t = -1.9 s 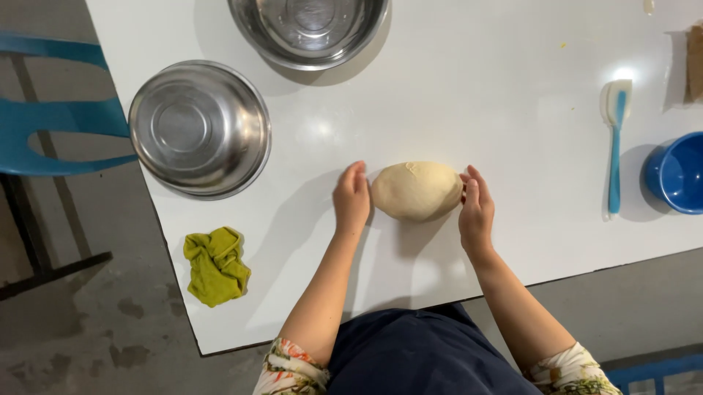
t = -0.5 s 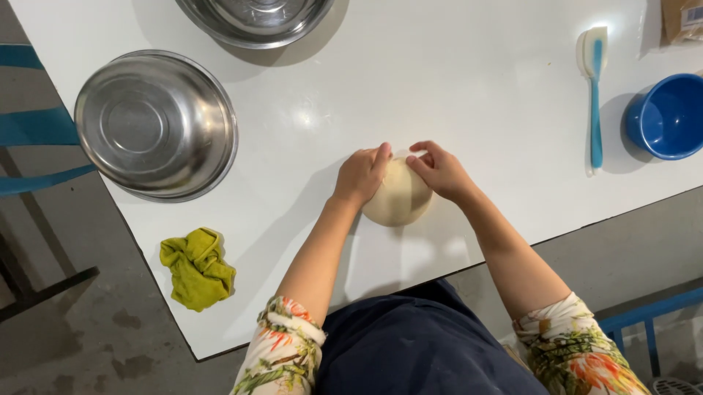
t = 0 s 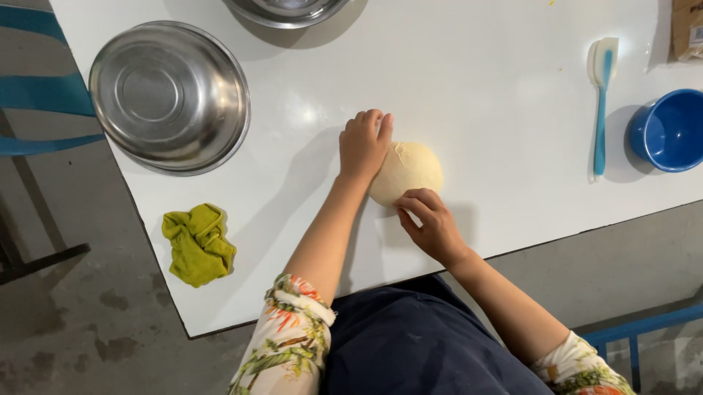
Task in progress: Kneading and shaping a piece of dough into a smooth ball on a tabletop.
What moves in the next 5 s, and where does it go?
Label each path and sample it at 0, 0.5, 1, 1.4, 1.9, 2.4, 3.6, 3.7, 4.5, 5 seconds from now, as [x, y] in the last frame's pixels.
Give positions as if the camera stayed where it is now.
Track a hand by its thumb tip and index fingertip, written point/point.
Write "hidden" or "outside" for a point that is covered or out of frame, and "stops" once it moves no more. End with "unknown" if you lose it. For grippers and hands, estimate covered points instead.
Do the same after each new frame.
pale dough ball: [405, 176] [403, 179] [402, 181] [405, 181] [414, 184] [446, 216] [446, 216] [446, 216] [411, 191] [428, 167]
left hand: [389, 120]/[379, 121] [393, 207]/[394, 169] [399, 212]/[394, 161] [398, 212]/[395, 158] [404, 217]/[392, 159] [358, 136]/[404, 116] [439, 172]/[455, 139] [416, 163]/[432, 130] [366, 165]/[366, 167] [358, 165]/[370, 181]
right hand: [404, 209]/[401, 202] [398, 205]/[397, 193] [399, 201]/[398, 195] [449, 181]/[447, 179] [486, 201]/[486, 191] [605, 289]/[607, 281] [457, 247]/[444, 237] [449, 234]/[440, 230] [465, 169]/[450, 168] [507, 169]/[481, 189]

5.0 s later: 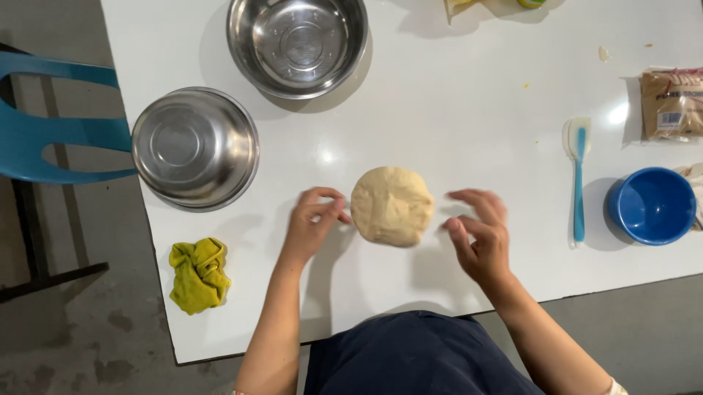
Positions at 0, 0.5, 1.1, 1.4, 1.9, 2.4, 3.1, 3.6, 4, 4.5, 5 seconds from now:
pale dough ball: [391, 206] [384, 209] [372, 179] [366, 155] [378, 144] [384, 193] [410, 209] [370, 226] [370, 257] [363, 214] [363, 177]
left hand: [335, 201]/[348, 215] [376, 176]/[377, 177] [358, 148]/[352, 137] [342, 101]/[340, 108] [363, 131]/[364, 132] [346, 198]/[337, 185] [360, 188]/[365, 176] [348, 189]/[349, 189] [366, 224]/[364, 217] [340, 179]/[331, 164] [322, 121]/[334, 132]
right hand: [460, 213]/[441, 229] [397, 173]/[395, 180] [373, 156]/[373, 141] [364, 98]/[370, 81] [391, 125]/[381, 126] [433, 197]/[433, 183] [463, 198]/[429, 190] [432, 176]/[433, 187] [370, 238]/[367, 230] [357, 187]/[359, 162] [419, 98]/[398, 93]

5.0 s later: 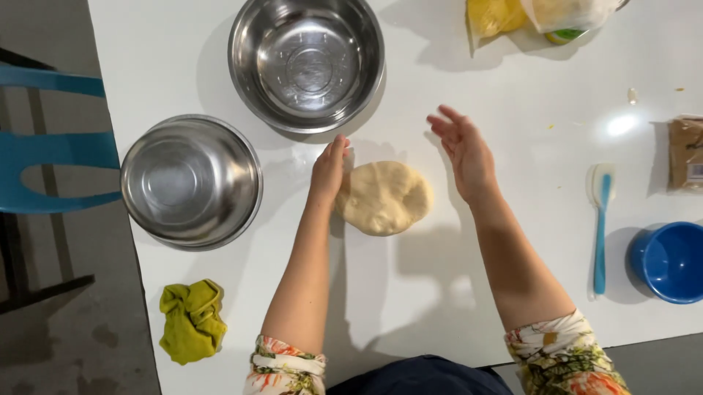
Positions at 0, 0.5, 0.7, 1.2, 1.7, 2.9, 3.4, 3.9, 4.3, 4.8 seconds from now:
pale dough ball: [383, 197] [391, 246] [395, 259] [393, 257] [404, 278] [391, 299] [386, 282] [388, 232] [393, 260] [382, 294]
left hand: [343, 137]/[354, 147] [385, 300]/[382, 282] [360, 311]/[355, 287] [352, 268]/[343, 247] [355, 248]/[396, 239] [373, 254]/[366, 233] [369, 246]/[357, 222] [363, 167]/[341, 156] [389, 243]/[384, 221] [391, 370]/[387, 335]
right hand: [456, 121]/[431, 112] [415, 301]/[411, 287] [439, 305]/[435, 292] [452, 241]/[438, 227] [446, 226]/[417, 235] [399, 258]/[397, 238] [381, 248]/[387, 217] [424, 156]/[406, 145] [399, 251]/[388, 235] [418, 359]/[401, 331]

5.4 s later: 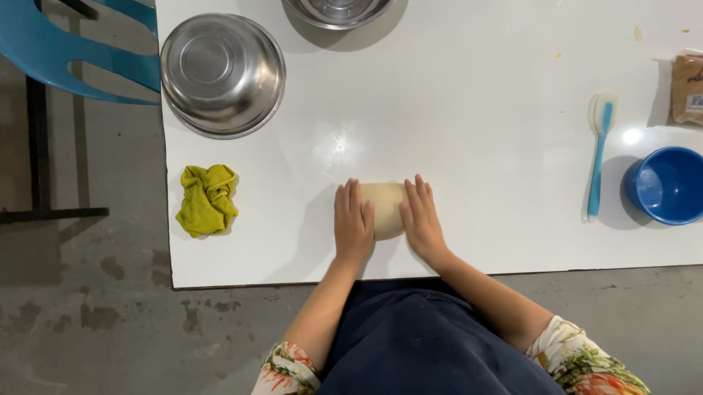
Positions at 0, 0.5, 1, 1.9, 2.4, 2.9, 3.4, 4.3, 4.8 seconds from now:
pale dough ball: [383, 211] [388, 225] [411, 170] [403, 145] [394, 144] [401, 176] [396, 156] [404, 165] [399, 154]
left hand: [368, 205]/[352, 183] [340, 211]/[339, 207] [367, 146]/[388, 146] [366, 127]/[385, 116] [348, 104]/[360, 101] [374, 154]/[395, 155] [348, 132]/[359, 116] [370, 154]/[376, 142] [372, 139]/[386, 129]
right hand: [410, 203]/[413, 180] [436, 211]/[429, 200] [465, 143]/[428, 138] [439, 128]/[421, 118] [441, 112]/[422, 106] [432, 151]/[404, 158] [448, 132]/[429, 124] [441, 148]/[424, 138] [427, 139]/[407, 135]

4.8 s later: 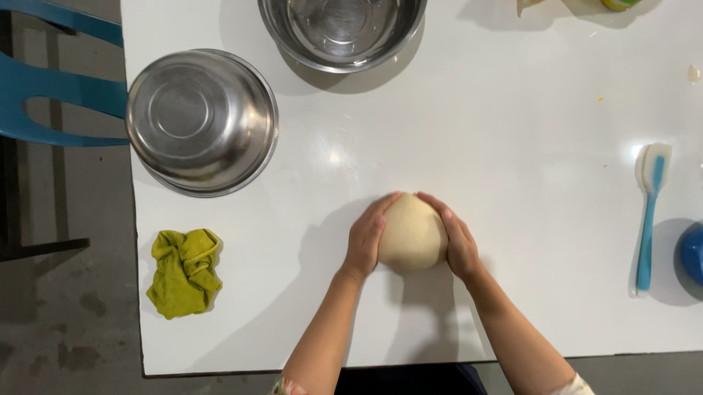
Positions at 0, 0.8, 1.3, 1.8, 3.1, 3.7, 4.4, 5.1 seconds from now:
pale dough ball: [412, 233] [398, 240] [403, 241] [401, 243] [415, 237] [411, 240] [425, 251] [390, 186]
left hand: [381, 218]/[397, 199] [340, 226]/[360, 205] [342, 231]/[344, 206] [351, 265]/[345, 232] [353, 220]/[375, 191] [368, 213]/[392, 196] [377, 229]/[382, 209] [336, 169]/[347, 142]
right hand: [446, 215]/[421, 201] [469, 228]/[445, 207] [466, 214]/[438, 197] [411, 158]/[373, 185] [464, 234]/[434, 214] [439, 191]/[402, 195] [503, 237]/[474, 216] [450, 163]/[424, 144]

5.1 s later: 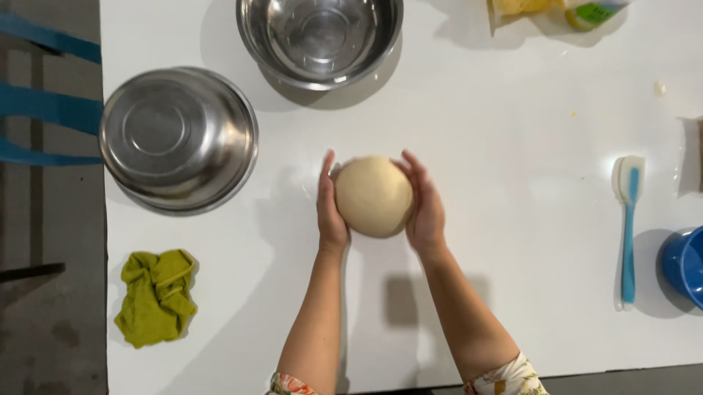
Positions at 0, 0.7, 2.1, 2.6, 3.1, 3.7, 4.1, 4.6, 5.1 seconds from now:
pale dough ball: [375, 196] [381, 199] [384, 227] [375, 229] [378, 231] [370, 227] [379, 247] [375, 246] [383, 246]
left hand: [320, 181]/[331, 154] [353, 152]/[377, 155] [336, 213]/[353, 191] [319, 215]/[320, 193] [330, 211]/[360, 190] [321, 185]/[349, 179] [357, 220]/[372, 212] [349, 212]/[354, 199] [338, 244]/[354, 215]
right hand: [433, 172]/[407, 154] [550, 53]/[498, 45] [436, 209]/[413, 192] [422, 208]/[408, 188] [421, 206]/[390, 193] [431, 181]/[399, 173] [408, 216]/[381, 214] [412, 208]/[399, 197] [426, 232]/[404, 211]

